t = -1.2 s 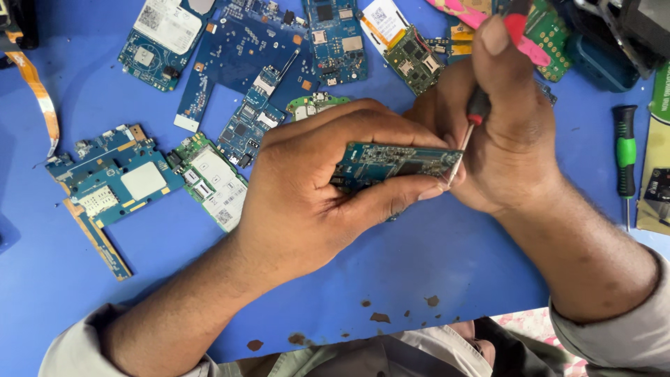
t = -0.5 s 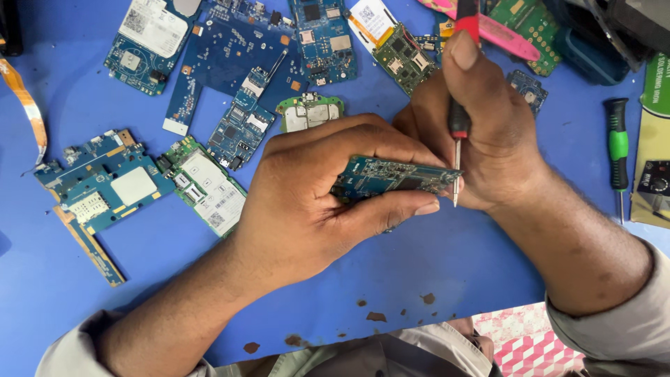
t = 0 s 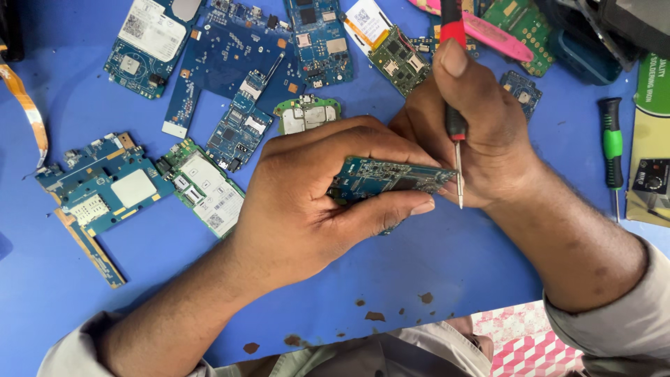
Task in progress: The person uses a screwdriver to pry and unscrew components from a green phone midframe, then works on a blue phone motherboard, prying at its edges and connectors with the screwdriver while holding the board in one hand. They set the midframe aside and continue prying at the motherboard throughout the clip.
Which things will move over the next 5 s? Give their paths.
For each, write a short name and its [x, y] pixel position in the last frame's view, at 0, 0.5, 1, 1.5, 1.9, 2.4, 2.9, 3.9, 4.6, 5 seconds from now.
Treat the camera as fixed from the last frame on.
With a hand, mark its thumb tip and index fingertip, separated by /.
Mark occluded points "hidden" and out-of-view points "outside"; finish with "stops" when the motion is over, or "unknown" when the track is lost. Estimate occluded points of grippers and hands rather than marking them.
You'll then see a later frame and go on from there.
blue phone motherboard: [389, 180] [375, 167] [361, 154] [330, 117] [318, 107] [317, 104] [328, 113] [321, 114] [292, 94] [266, 73]
red and black screwdriver: [454, 75] [468, 62] [478, 52] [534, 44] [553, 33] [428, 127] [435, 111] [447, 106] [487, 86] [448, 86]
left hand: [426, 208]/[419, 162] [415, 188]/[410, 142] [404, 172]/[391, 130] [375, 120]/[358, 82] [359, 106]/[346, 70] [352, 102]/[342, 69] [351, 110]/[353, 70] [335, 96]/[336, 62] [301, 71]/[306, 29] [278, 44]/[276, 12]
right hand: [462, 46]/[464, 159] [480, 32]/[470, 151] [490, 23]/[468, 142] [548, 17]/[462, 97] [562, 3]/[473, 50] [373, 110]/[387, 73] [397, 100]/[390, 93] [409, 93]/[406, 95] [451, 53]/[451, 56] [398, 60]/[406, 67]

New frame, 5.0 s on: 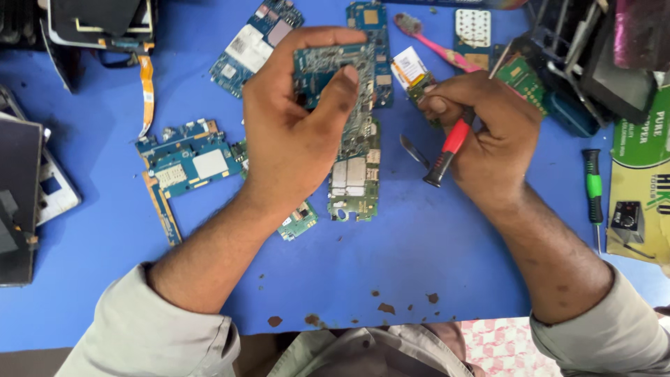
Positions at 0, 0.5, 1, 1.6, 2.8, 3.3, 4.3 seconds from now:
blue phone motherboard: [337, 89] [345, 87] [377, 122] [387, 134] [390, 136] [368, 120] [379, 135]
red and black screwdriver: [467, 119] [447, 119] [512, 132] [494, 139] [493, 150] [511, 124] [476, 119]
left hand: [350, 70]/[355, 49] [355, 71]/[361, 46] [393, 116]/[404, 92] [400, 138]/[411, 112] [397, 133]/[403, 112] [381, 109]/[384, 86] [397, 126]/[398, 105]
right hand: [430, 96]/[436, 102] [432, 105]/[418, 98] [478, 101]/[479, 85] [409, 136]/[431, 120] [418, 142]/[442, 146] [453, 105]/[466, 109] [429, 105]/[437, 93]

